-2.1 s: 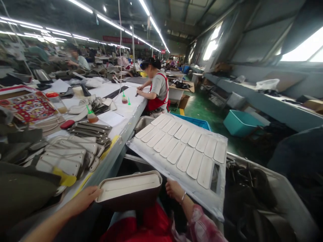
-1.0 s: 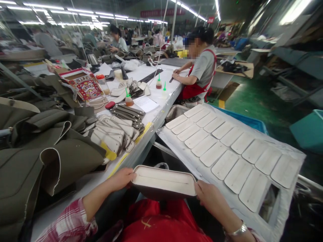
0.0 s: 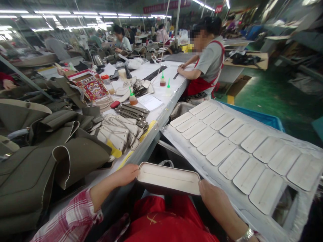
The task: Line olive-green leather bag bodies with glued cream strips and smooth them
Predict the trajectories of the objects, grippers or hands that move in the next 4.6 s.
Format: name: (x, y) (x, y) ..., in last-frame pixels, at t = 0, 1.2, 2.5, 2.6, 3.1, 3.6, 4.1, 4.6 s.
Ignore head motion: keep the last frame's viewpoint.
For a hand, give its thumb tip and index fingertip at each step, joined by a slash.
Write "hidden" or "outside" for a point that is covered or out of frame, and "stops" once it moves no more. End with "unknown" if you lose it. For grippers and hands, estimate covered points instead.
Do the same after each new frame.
olive-green leather bag body with cream strip: (169, 180) (169, 180) (164, 181) (164, 181) (163, 181) (163, 180) (166, 180) (167, 186)
left hand: (141, 171)/(135, 176) (141, 169)/(137, 174) (187, 204)/(192, 190) (187, 204)/(192, 189) (188, 210)/(192, 190) (186, 210)/(192, 188) (186, 211)/(188, 178) (143, 176)/(144, 170)
right hand: (201, 188)/(200, 190) (202, 188)/(201, 190) (201, 184)/(202, 190) (201, 184)/(202, 192) (200, 187)/(201, 193) (201, 184)/(202, 187) (196, 182)/(200, 187) (199, 191)/(196, 189)

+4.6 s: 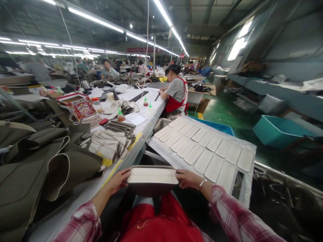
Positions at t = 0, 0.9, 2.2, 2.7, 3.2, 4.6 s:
left hand: (133, 173)/(134, 171) (157, 168)/(163, 163) (159, 172)/(166, 171) (153, 171)/(160, 170) unknown
right hand: (176, 176)/(174, 176) (174, 169)/(170, 165) (168, 169)/(165, 170) (164, 168)/(163, 171) (152, 168)/(149, 170) (174, 180)/(172, 171)

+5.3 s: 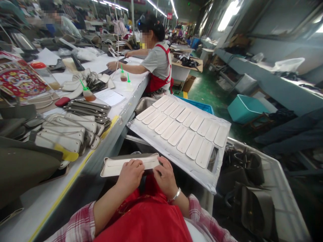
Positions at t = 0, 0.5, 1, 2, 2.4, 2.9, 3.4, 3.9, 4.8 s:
left hand: (143, 170)/(143, 171) (143, 168)/(143, 168) (142, 165)/(142, 165) (130, 163)/(129, 166) (117, 169)/(116, 166) (112, 165)/(112, 166) (98, 168)/(101, 170) (94, 174)/(96, 160) (8, 175)/(11, 167)
right hand: (156, 170)/(154, 172) (154, 167)/(154, 179) (147, 163)/(145, 173) (133, 164)/(131, 174) (130, 164)/(127, 174) (120, 166)/(116, 175) (109, 165)/(105, 178) (104, 167)/(99, 178) (110, 186)/(104, 200)

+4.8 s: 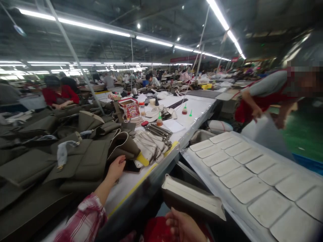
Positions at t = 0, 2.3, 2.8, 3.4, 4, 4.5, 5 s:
olive-green leather bag body with cream strip: (193, 200) (193, 200) (193, 200) (193, 200) (193, 200) (192, 202) (186, 200)
yellow plastic scraper: (142, 159) (142, 159) (144, 162) (148, 162) (160, 188) (247, 224) (246, 225)
left hand: (123, 161)/(124, 157) (128, 175)/(125, 167) (145, 169)/(150, 166) (145, 169)/(147, 162) (160, 229)/(167, 223) (185, 188)/(187, 184) (214, 198)/(216, 200)

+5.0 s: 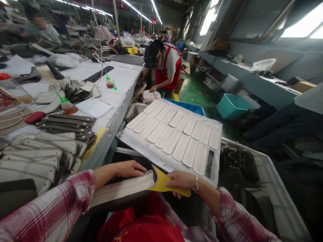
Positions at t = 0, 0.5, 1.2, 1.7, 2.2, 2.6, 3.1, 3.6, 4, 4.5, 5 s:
olive-green leather bag body with cream strip: (123, 191) (118, 194) (118, 197) (117, 201) (119, 202) (121, 201) (119, 200) (119, 194) (121, 191) (125, 190) (117, 196)
yellow plastic scraper: (167, 183) (157, 171) (158, 171) (157, 173) (159, 174) (161, 175) (156, 176) (147, 172) (159, 164) (156, 168) (145, 172)
left hand: (143, 176)/(147, 173) (144, 173)/(154, 167) (147, 161)/(150, 169) (148, 164)/(149, 174) (149, 169)/(148, 180) (151, 169)/(149, 180) (148, 170)/(149, 178) (138, 173)/(140, 176) (143, 162)/(146, 163) (148, 165)/(146, 172) (139, 169)/(139, 170)
right hand: (165, 184)/(167, 188) (154, 161)/(158, 168) (147, 160)/(153, 166) (146, 162)/(151, 168) (145, 164)/(152, 169) (147, 165)/(153, 171) (142, 166)/(147, 171) (130, 168)/(136, 170) (152, 153)/(157, 158) (144, 159)/(150, 163) (134, 162)/(141, 165)

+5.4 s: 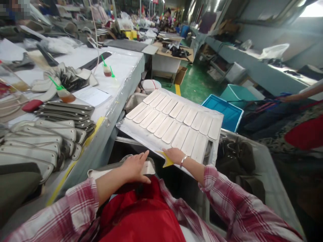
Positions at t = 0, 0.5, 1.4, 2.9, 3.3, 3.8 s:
yellow plastic scraper: (169, 160) (166, 165) (159, 174) (157, 183) (167, 179) (168, 154)
left hand: (149, 181)/(147, 149) (153, 175)/(151, 152) (145, 174)/(151, 152) (143, 180)/(146, 156) (141, 180)/(142, 157) (147, 178)/(144, 156)

